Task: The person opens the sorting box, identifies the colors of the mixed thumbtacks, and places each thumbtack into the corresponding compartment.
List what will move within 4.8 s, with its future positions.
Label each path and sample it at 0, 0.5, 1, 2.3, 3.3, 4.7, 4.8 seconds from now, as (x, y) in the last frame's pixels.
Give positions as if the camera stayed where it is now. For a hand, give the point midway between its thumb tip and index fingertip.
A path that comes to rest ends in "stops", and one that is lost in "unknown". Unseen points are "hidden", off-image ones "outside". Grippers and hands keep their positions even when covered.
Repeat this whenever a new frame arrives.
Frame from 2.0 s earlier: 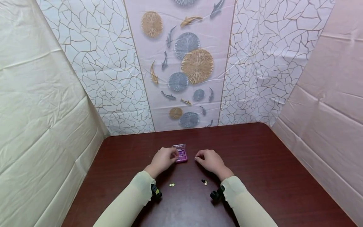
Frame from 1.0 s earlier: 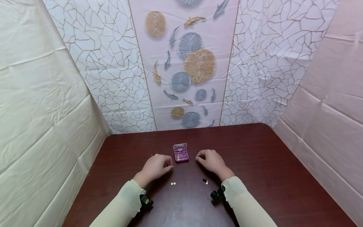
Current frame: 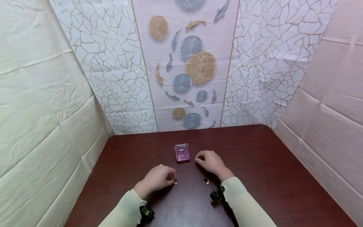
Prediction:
yellow thumbtack: (174, 183) (174, 175) hidden hidden hidden hidden hidden
yellow thumbtack: (176, 183) (176, 183) (176, 183) (176, 183) (176, 183) (179, 168) (178, 166)
left hand: (179, 180) (178, 174) (179, 159) (183, 155) (180, 177) (182, 167) (183, 164)

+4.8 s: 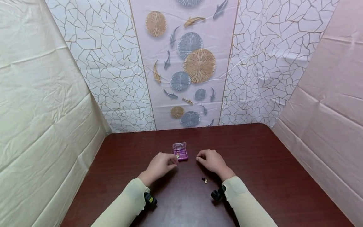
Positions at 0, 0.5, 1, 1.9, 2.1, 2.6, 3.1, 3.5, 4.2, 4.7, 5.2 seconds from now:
yellow thumbtack: (176, 165) (177, 158) (177, 157) hidden hidden hidden hidden hidden hidden hidden hidden
black thumbtack: (202, 178) (202, 178) (202, 178) (202, 178) (202, 178) (202, 178) (202, 179) (202, 179) (202, 178) (199, 173) (195, 165)
left hand: (181, 164) (182, 156) (183, 155) (182, 155) (179, 158) (172, 165) stops
right hand: (200, 158) (200, 157) (199, 161) (201, 163) (201, 163) (203, 167) (206, 177) (208, 179) (207, 177) (204, 172) (199, 164)

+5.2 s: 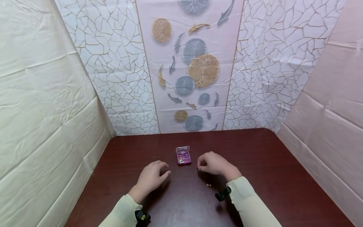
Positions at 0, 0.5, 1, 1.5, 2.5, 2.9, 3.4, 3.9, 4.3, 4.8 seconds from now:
black thumbtack: (198, 168) (192, 159) hidden hidden (187, 159) stops
black thumbtack: hidden hidden hidden hidden hidden hidden (205, 183) (205, 181) (201, 173) (193, 162)
right hand: (202, 168) (196, 159) (192, 158) (191, 159) (206, 171) (211, 180) (210, 180) (210, 179) (206, 172) (196, 161)

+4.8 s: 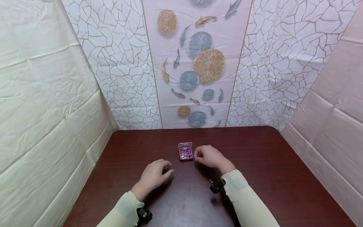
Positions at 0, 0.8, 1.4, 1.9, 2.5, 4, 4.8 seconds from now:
gold thumbtack: (210, 180) (210, 180) (210, 180) (210, 180) hidden (199, 164) hidden
right hand: (199, 158) (193, 153) (195, 154) (206, 157) (212, 178) (203, 163) (194, 154)

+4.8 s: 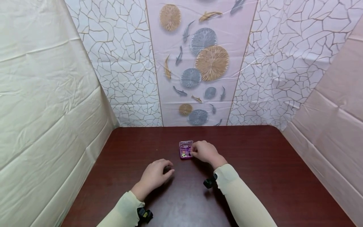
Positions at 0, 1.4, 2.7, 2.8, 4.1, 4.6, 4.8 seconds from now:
gold thumbtack: (213, 181) (213, 181) (212, 180) (212, 180) (198, 157) (194, 153) (193, 153)
right hand: (195, 153) (208, 164) (219, 176) (219, 175) (202, 157) (198, 152) (197, 152)

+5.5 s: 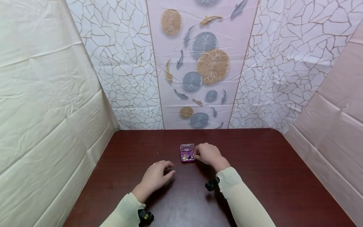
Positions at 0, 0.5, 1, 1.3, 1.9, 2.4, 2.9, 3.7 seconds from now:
left hand: (178, 168) (179, 157) (183, 146) (184, 142) (186, 145) (186, 149) (186, 155) unknown

